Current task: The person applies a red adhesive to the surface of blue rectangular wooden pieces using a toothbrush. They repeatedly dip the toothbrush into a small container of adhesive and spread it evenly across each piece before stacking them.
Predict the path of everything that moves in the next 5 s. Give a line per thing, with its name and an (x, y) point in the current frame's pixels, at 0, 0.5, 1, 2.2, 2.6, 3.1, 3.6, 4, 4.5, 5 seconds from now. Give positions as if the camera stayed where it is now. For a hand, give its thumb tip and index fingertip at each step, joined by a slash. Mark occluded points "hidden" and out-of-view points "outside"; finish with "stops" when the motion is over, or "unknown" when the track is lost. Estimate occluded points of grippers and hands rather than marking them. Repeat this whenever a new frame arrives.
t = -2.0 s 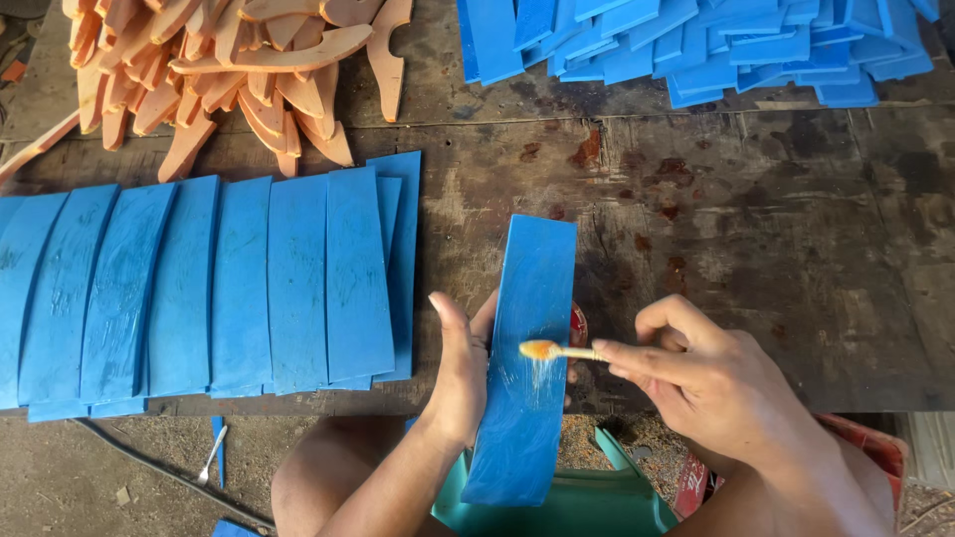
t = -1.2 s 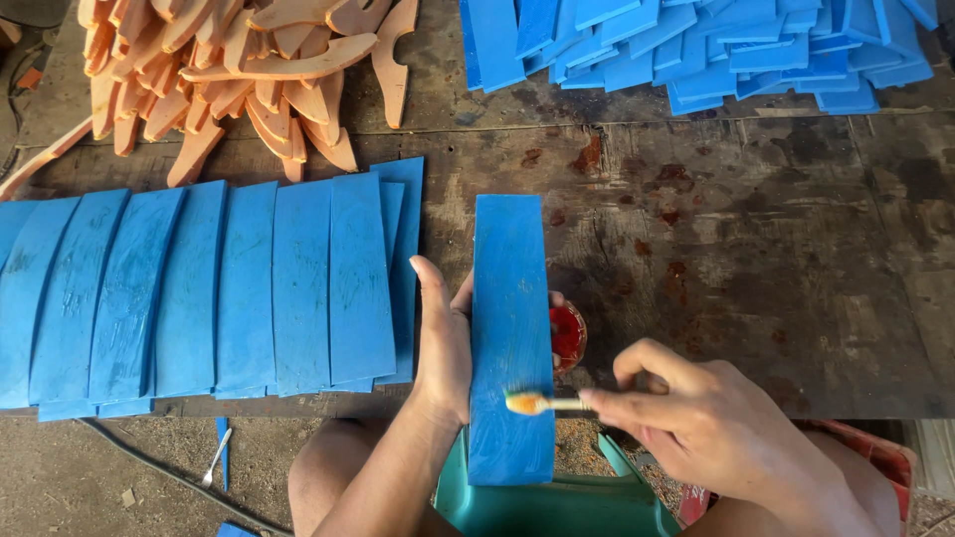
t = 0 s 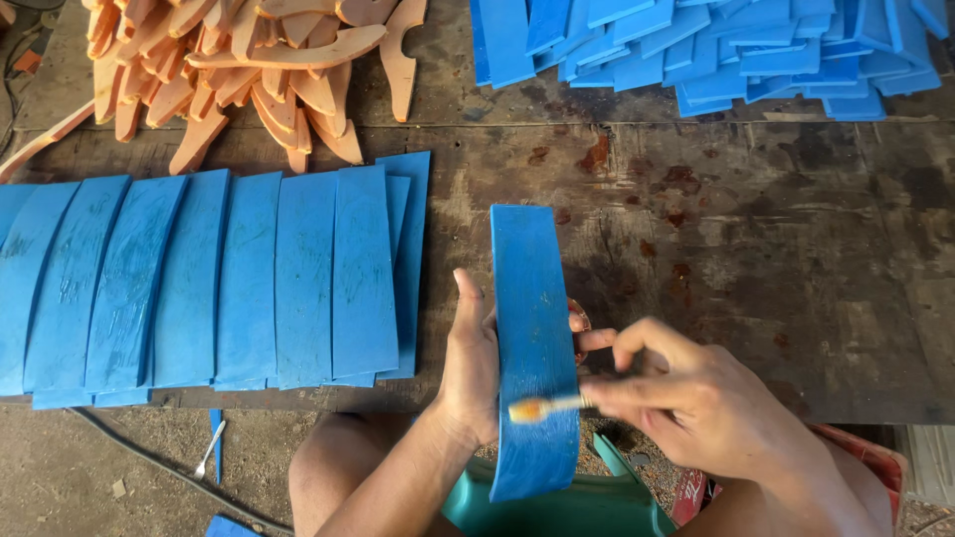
white and green toothbrush: (582, 401) (637, 315) (678, 276) (764, 256) (840, 245) (815, 255) (829, 320) (810, 255) (809, 259) (812, 250)
blue rectangular strip: (534, 351) (563, 377) (579, 375) (673, 387) (706, 341) (691, 351) (188, 287) (177, 265) (195, 268) (183, 277)
left hand: (450, 270)/(566, 294) (488, 296)/(628, 346) (513, 340)/(597, 321) (523, 325)/(628, 365) (617, 468)/(570, 350) (602, 477)/(575, 363) (199, 405)/(145, 365) (204, 302)/(122, 297) (227, 297)/(121, 273) (312, 182)/(300, 193)
right hand: (598, 414)/(571, 400) (658, 339)/(638, 312) (695, 305)/(692, 273) (800, 381)/(695, 285) (832, 335)/(770, 255) (789, 346)/(738, 247) (839, 244)/(795, 222) (788, 254)/(754, 228) (780, 259)/(750, 231) (790, 265)/(751, 243)

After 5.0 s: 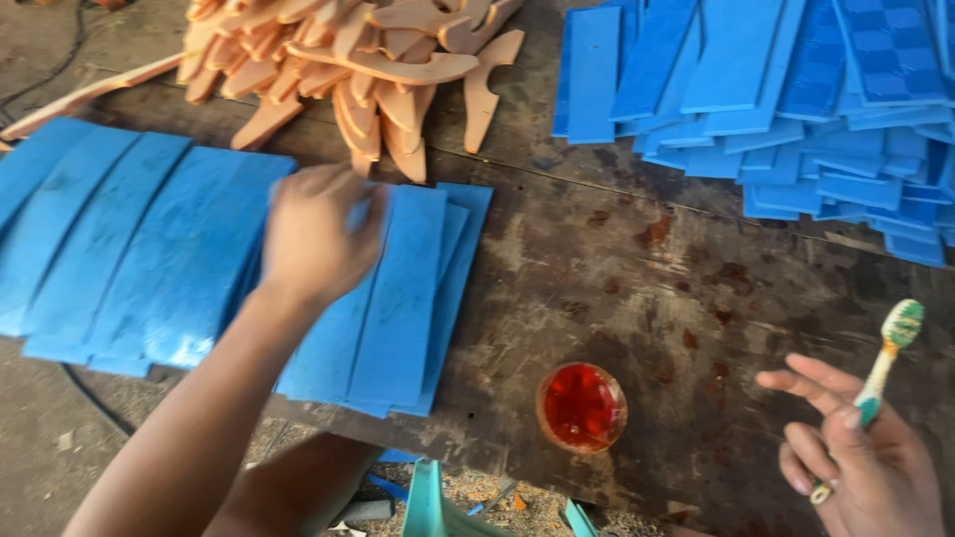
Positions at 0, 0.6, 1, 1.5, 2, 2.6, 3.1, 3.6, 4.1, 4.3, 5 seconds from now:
white and green toothbrush: (873, 391) (869, 385) (644, 430) (611, 417) (589, 475) (601, 460) (896, 460) (665, 389) (620, 405) (648, 367) (639, 425)
blue rectangular strip: (594, 75) (568, 62) (467, 190) (474, 208) (454, 199) (488, 379) (451, 299) (565, 299) (593, 365) (604, 353) (587, 352)
left hand: (381, 196)/(366, 203) (596, 128)/(573, 107) (478, 321)/(504, 261) (451, 267)/(518, 282) (432, 260)/(498, 278) (479, 418)/(527, 412) (454, 352)/(481, 324) (479, 307)/(570, 305) (507, 342)/(597, 331) (507, 347)/(597, 331) (503, 361)/(568, 317)
right hand: (847, 401)/(804, 364) (832, 414)/(812, 368) (667, 471)/(669, 443) (632, 456)/(631, 454) (600, 517)/(611, 484) (625, 488)/(618, 470) (946, 499)/(887, 460) (680, 415)/(671, 380) (643, 435)/(627, 402) (672, 407)/(661, 382) (666, 451)/(648, 429)

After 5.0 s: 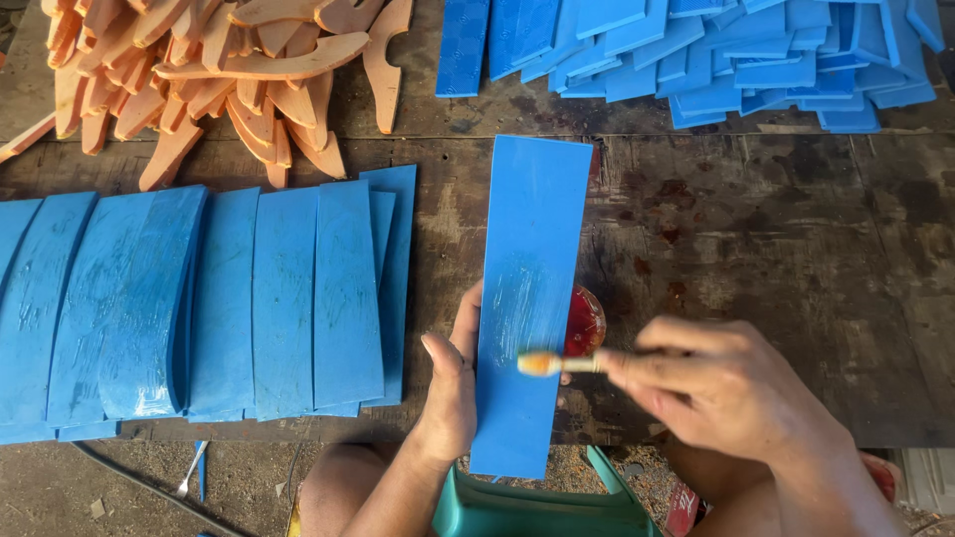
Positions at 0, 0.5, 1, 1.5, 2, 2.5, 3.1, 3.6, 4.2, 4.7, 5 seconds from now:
white and green toothbrush: (591, 364) (570, 390) (557, 408) (562, 396) (575, 386) (578, 407) (572, 442) (596, 366) (593, 356) (600, 373) (586, 453)
blue rectangular strip: (528, 307) (522, 303) (510, 304) (482, 303) (494, 309) (475, 304) (463, 305) (483, 309) (483, 301) (476, 295) (462, 290)
left hand: (426, 341)/(504, 277) (411, 323)/(498, 271) (399, 310)/(511, 278) (427, 304)/(521, 282) (439, 308)/(533, 286) (424, 298)/(513, 280) (410, 301)/(497, 272) (429, 308)/(517, 286) (425, 301)/(533, 296) (419, 302)/(508, 275) (409, 298)/(498, 268)
right hand: (620, 383)/(599, 366) (604, 404)/(581, 385) (598, 423)/(564, 401) (590, 414)/(561, 399) (613, 407)/(586, 395) (607, 424)/(587, 407) (612, 455)/(574, 434) (625, 391)/(604, 367) (630, 385)/(612, 357) (623, 391)/(603, 361) (631, 466)/(593, 448)

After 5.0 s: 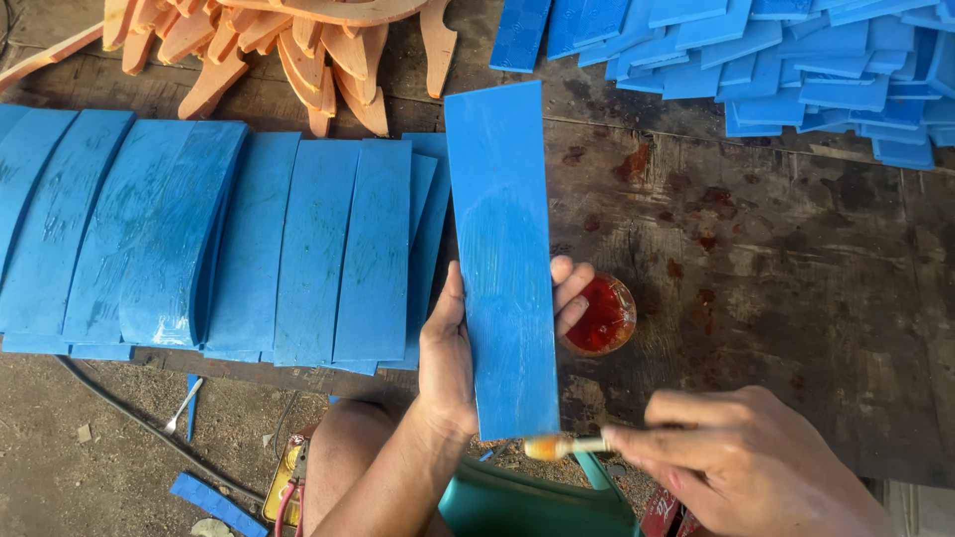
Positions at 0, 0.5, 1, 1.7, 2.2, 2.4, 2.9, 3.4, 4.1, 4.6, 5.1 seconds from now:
white and green toothbrush: (600, 443) (650, 304) (620, 325) (726, 347) (604, 368) (612, 407) (739, 407) (603, 337) (697, 258) (690, 304) (659, 289)
blue rectangular strip: (504, 263) (574, 315) (461, 267) (429, 277) (437, 279) (434, 277) (418, 274) (534, 348) (585, 377) (583, 368) (577, 361)
left hand: (448, 263)/(545, 245) (512, 302)/(606, 311) (383, 262)/(465, 216) (348, 262)/(453, 232) (359, 260)/(465, 237) (352, 260)/(460, 236) (342, 252)/(438, 224) (444, 286)/(520, 247) (508, 351)/(583, 297) (527, 349)/(585, 292) (524, 365)/(583, 301)
right hand: (644, 462)/(608, 440) (675, 332)/(663, 305) (640, 350)/(651, 346) (724, 376)/(742, 351) (629, 387)/(627, 390) (635, 415)/(637, 437) (783, 422)/(777, 436) (623, 357)/(615, 336) (703, 290)/(708, 262) (685, 322)/(701, 292) (649, 325)/(655, 307)

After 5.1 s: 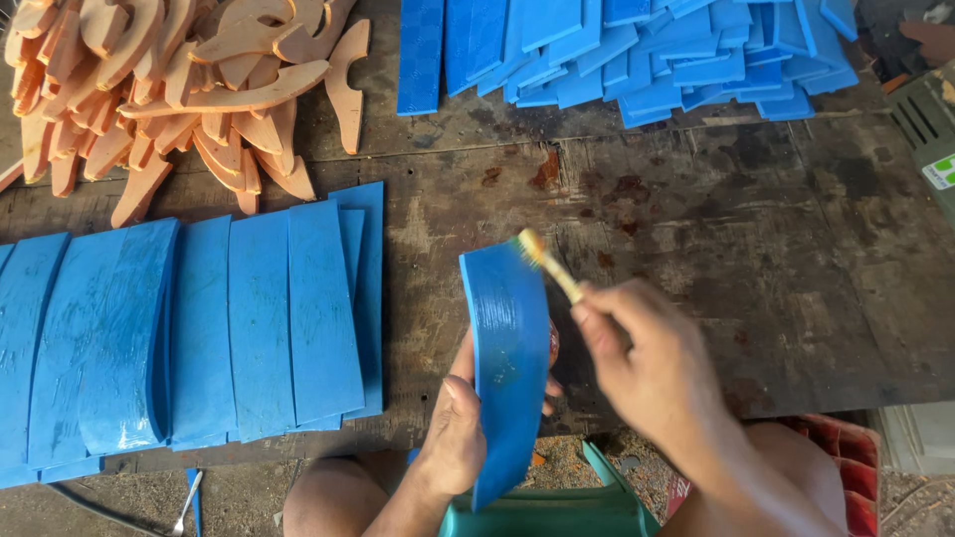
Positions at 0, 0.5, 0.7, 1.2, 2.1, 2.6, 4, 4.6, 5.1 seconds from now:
white and green toothbrush: (570, 286) (587, 367) (611, 290) (550, 360) (577, 361) (614, 287) (648, 249) (578, 362) (726, 279)
blue rectangular strip: (507, 370) (504, 383) (515, 388) (508, 377) (490, 379) (500, 385) (540, 397) (506, 378) (509, 390)
left hand: (448, 387)/(511, 312) (408, 359)/(501, 309) (423, 359)/(521, 315) (405, 357)/(504, 304) (372, 358)/(475, 298) (393, 374)/(508, 315) (469, 399)/(534, 327) (381, 358)/(509, 310) (379, 343)/(515, 306)
right hand: (569, 321)/(571, 303) (613, 376)/(600, 359) (628, 321)/(625, 302) (573, 378)/(562, 357) (609, 376)/(593, 356) (630, 307)/(626, 285) (656, 279)/(660, 250) (588, 383)/(580, 369) (647, 344)/(624, 278)

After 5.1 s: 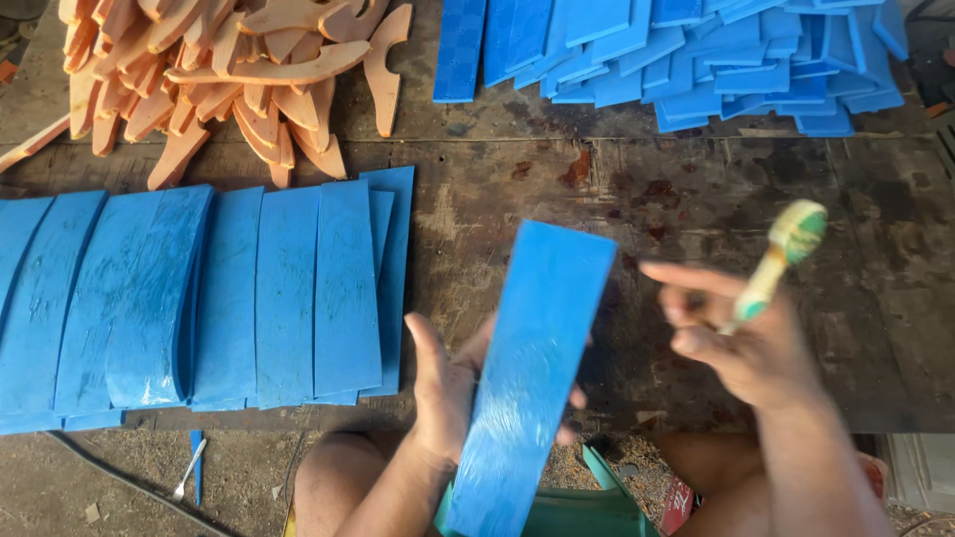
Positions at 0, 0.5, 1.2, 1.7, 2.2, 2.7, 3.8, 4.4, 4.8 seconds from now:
white and green toothbrush: (761, 286) (671, 261) (750, 251) (745, 250) (750, 254) (763, 259) (766, 264) (761, 262) (735, 272)
blue rectangular strip: (528, 380) (575, 416) (260, 299) (213, 283) (209, 282) (214, 278) (229, 256) stops
left hand: (407, 321)/(542, 298) (459, 351)/(582, 373) (330, 339)/(249, 297) (267, 292)/(178, 289) (261, 297)/(197, 270) (271, 280)/(238, 273) (270, 243)/(238, 161) (271, 213)/(237, 139) (417, 98)/(391, 89)
right hand: (675, 345)/(655, 278) (684, 381)/(605, 296) (724, 315)/(668, 237) (702, 314)/(670, 245) (706, 317)/(672, 247) (717, 320)/(686, 251) (716, 306)/(693, 263) (711, 303)/(691, 263) (686, 317)/(674, 285)

